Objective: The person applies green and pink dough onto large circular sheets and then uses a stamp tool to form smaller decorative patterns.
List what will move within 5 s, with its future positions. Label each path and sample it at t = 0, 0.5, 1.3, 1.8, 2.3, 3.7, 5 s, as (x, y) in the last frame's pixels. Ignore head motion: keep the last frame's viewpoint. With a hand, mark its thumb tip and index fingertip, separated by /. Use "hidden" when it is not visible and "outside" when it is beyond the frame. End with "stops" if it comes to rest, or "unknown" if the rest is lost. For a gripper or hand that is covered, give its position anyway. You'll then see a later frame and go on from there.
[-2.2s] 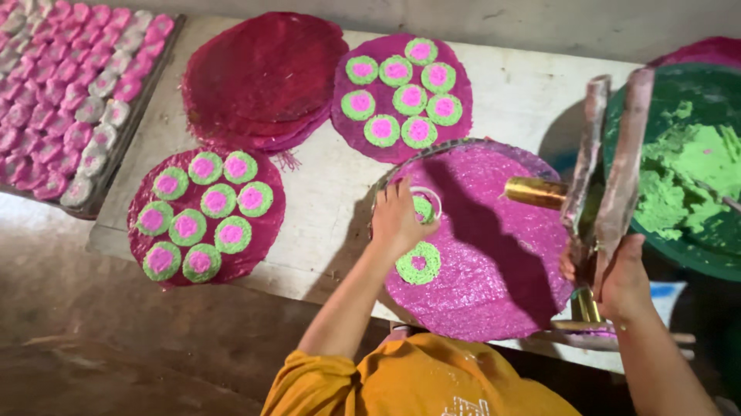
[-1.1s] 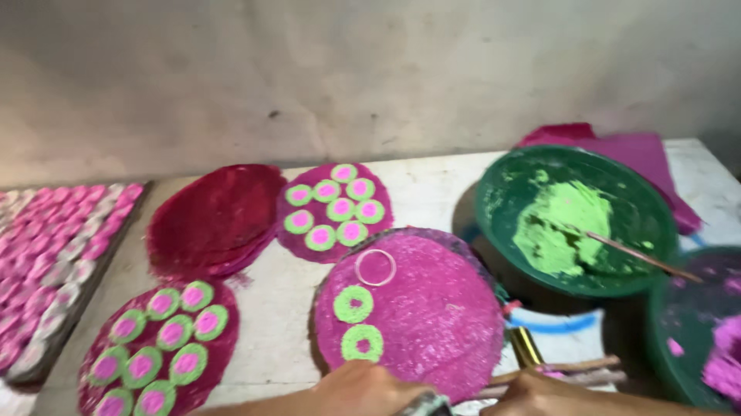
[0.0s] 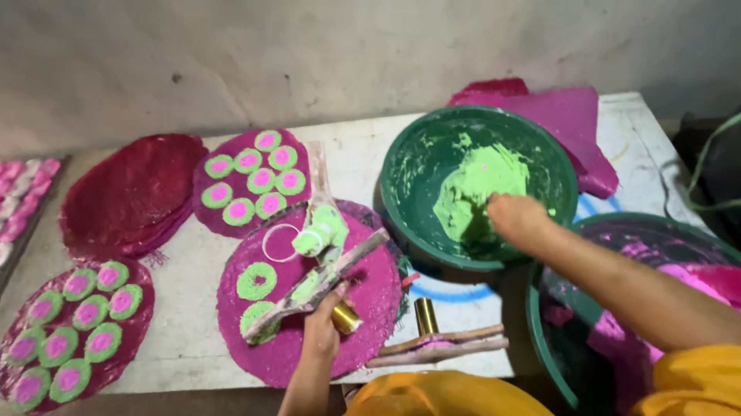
wooden press handle with brass barrel: (322, 289) (397, 228) (310, 269) (242, 296) (226, 311) (176, 265) (209, 356)
wooden press handle with white plunger: (321, 225) (409, 169) (348, 220) (277, 238) (260, 246) (183, 200) (169, 389)
long wooden-handled spatula: (482, 211) (471, 201) (444, 176) (414, 205) (382, 219) (297, 283) (469, 217)
left hand: (340, 290)/(341, 282) (410, 235)/(414, 235) (325, 270)/(320, 249) (260, 282)/(249, 255) (240, 292)/(213, 256) (202, 266)/(175, 237) (217, 371)/(247, 341)
right hand: (500, 212)/(501, 210) (484, 237)/(484, 237) (389, 229)/(378, 220) (332, 272)/(308, 257) (297, 280)/(279, 264) (283, 303)/(276, 283) (208, 395)/(130, 396)

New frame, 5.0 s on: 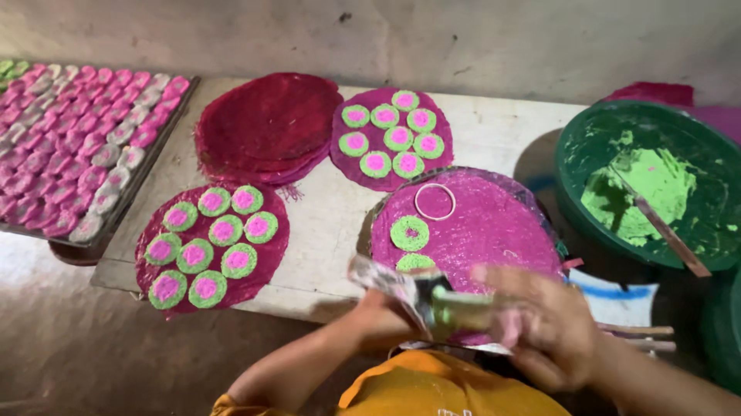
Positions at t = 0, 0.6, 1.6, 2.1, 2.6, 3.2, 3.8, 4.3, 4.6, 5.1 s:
wooden press handle with brass barrel: (415, 298) (446, 270) (528, 254) (446, 279) (423, 255) (420, 250) (423, 261) (518, 235) (534, 237) (445, 242)
wooden press handle with white plunger: (492, 314) (496, 284) (580, 265) (494, 269) (445, 229) (438, 232) (442, 242) (565, 225) (582, 232) (467, 223)
small white ring mold: (434, 201) (434, 201) (417, 265) (410, 269) (410, 269) (410, 269) (410, 269) (415, 267) (421, 232) (417, 232)
left hand: (432, 313)/(448, 293) (427, 298)/(453, 250) (414, 301)/(420, 280) (393, 223)/(408, 217) (345, 195)/(361, 194) (350, 202)/(364, 202) (356, 205)/(367, 206) (417, 300)/(418, 233) (424, 260)/(415, 200) (365, 168)/(403, 158)
right hand: (499, 331)/(502, 310) (516, 361)/(493, 316) (543, 335)/(536, 278) (530, 300)/(484, 303) (477, 231)/(471, 263) (463, 241)/(497, 276) (474, 249)/(497, 286) (603, 254)/(548, 270) (619, 264)/(557, 274) (502, 231)/(493, 269)

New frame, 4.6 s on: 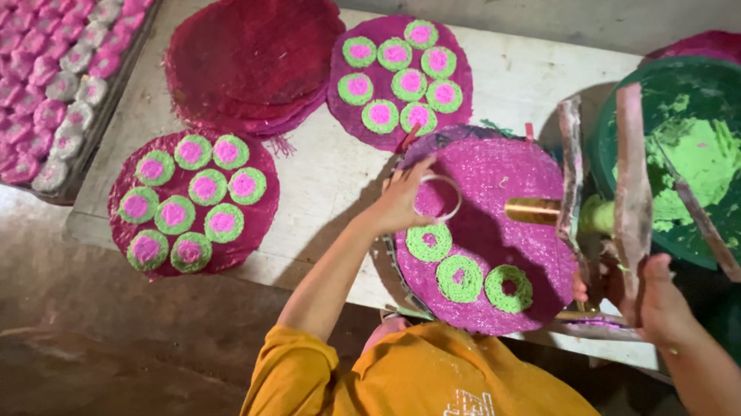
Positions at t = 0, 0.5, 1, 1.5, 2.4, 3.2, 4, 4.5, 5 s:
wooden press handle with brass barrel: (567, 213) (466, 218) (437, 192) (430, 180) (575, 185) (568, 263) (478, 307) (525, 275) (508, 250)
wooden press handle with white plunger: (629, 214) (496, 198) (448, 168) (441, 161) (618, 183) (598, 249) (661, 384) outside (564, 186)
small white ring mold: (437, 198) (432, 197) (428, 197) (428, 197) (434, 191) (498, 173) stops
long wooden-handled spatula: (695, 208) (695, 208) (695, 208) (695, 208) (695, 208) (695, 208) (695, 208) (695, 208) (689, 236)
left hand: (437, 228)/(432, 157) (377, 125)/(426, 114) (332, 122)/(362, 137) (329, 102)/(361, 121) (448, 214)/(417, 155) (542, 282)/(565, 222) (500, 306)/(486, 301) (520, 289)/(537, 269) (525, 268)/(528, 262)
right hand: (668, 259)/(586, 254) (534, 208)/(515, 246) (472, 179)/(494, 217) (467, 171)/(472, 188) (640, 229)/(571, 220) (619, 303)/(612, 266) outside outside (692, 231)/(735, 189)

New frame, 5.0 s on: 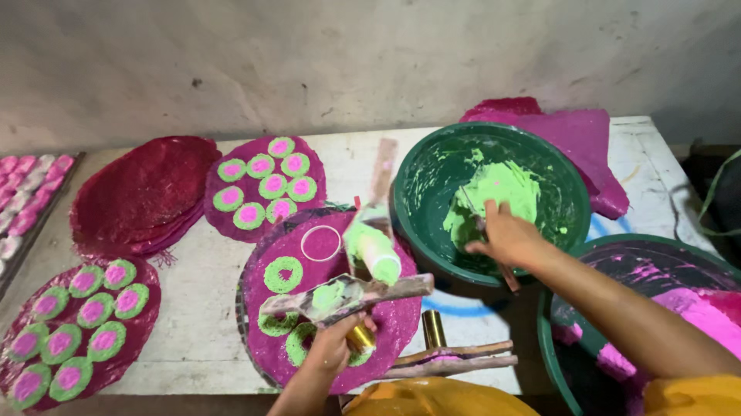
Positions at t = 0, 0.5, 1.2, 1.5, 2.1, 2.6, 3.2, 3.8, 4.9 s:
wooden press handle with brass barrel: (342, 304) (401, 227) (346, 218) (351, 259) (249, 280) (245, 262) (239, 304) (235, 296) (269, 250)
wooden press handle with white plunger: (373, 237) (421, 167) (363, 163) (386, 211) (256, 212) (241, 201) (274, 247) (271, 245) (284, 195)
long wooden-handled spatula: (498, 254) (510, 191) (519, 237) (464, 225) (322, 259) (312, 279) (331, 270) (334, 272) (459, 201)
left hand: (359, 317)/(364, 311) (423, 238)/(424, 226) (368, 219)/(363, 200) (367, 266)/(371, 233) (266, 265)/(234, 238) (256, 257)/(225, 225) (259, 303)/(249, 266) (246, 290)/(238, 257) (296, 254)/(294, 244)
right hand: (472, 249)/(489, 209) (470, 201)/(473, 195) (531, 247)/(516, 243) (416, 259)/(411, 250) (328, 283)/(314, 258) (303, 291)/(299, 269) (273, 306)/(250, 293) (270, 300)/(268, 285) (472, 217)/(469, 194)

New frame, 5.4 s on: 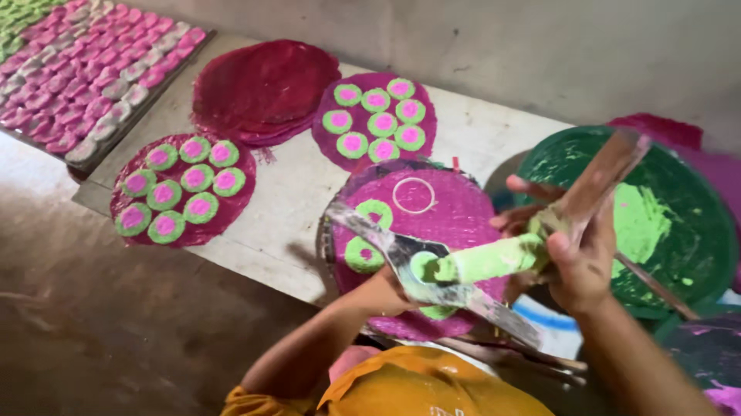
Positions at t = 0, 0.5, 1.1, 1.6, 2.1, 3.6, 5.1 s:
wooden press handle with brass barrel: (426, 273) (322, 268) (453, 269) (447, 264) (426, 253) (350, 213) (447, 225)
wooden press handle with white plunger: (546, 237) (347, 264) (490, 312) (478, 307) (457, 292) (369, 199) (496, 233)
small white ring mold: (413, 194) (413, 194) (413, 194) (413, 194) (369, 240) (348, 221) (356, 223)
left hand: (442, 302)/(449, 269) (327, 313)/(353, 273) (370, 175)/(374, 168) (333, 289)/(326, 266) (356, 262)/(357, 203) (308, 144)/(319, 149) (351, 255)/(373, 196)
right hand: (551, 241)/(562, 175) (355, 289)/(373, 220) (405, 361)/(437, 307) (404, 344)/(433, 300) (387, 335)/(414, 290) (383, 211)/(394, 264) (496, 263)/(460, 259)

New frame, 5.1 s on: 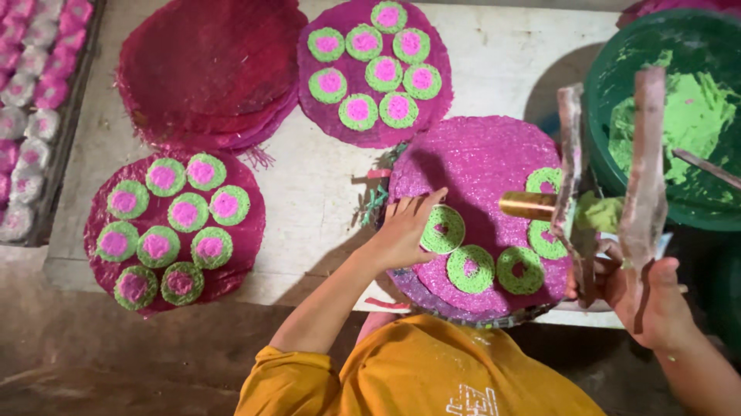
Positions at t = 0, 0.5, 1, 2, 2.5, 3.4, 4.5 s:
wooden press handle with brass barrel: (562, 208) (555, 205) (455, 190) (424, 176) (536, 141) (630, 223) (633, 238)
wooden press handle with white plunger: (639, 210) (626, 209) (485, 159) (438, 157) (577, 127) (687, 235) (691, 262)
small white ring mold: (440, 229) (435, 183) (430, 189) (430, 189) (430, 189) (431, 188) (442, 183)
left hand: (439, 261)/(443, 187) (440, 212)/(428, 139) (354, 106)/(391, 108) (344, 98)/(358, 114) (463, 156)/(465, 140) (438, 172)/(435, 169) (432, 213)/(444, 142)
right hand: (676, 262)/(578, 238) (661, 262)/(590, 228) (525, 169)/(516, 193) (463, 171)/(474, 198) (610, 158)/(587, 190) (698, 288)/(619, 249) (697, 311)/(623, 261)

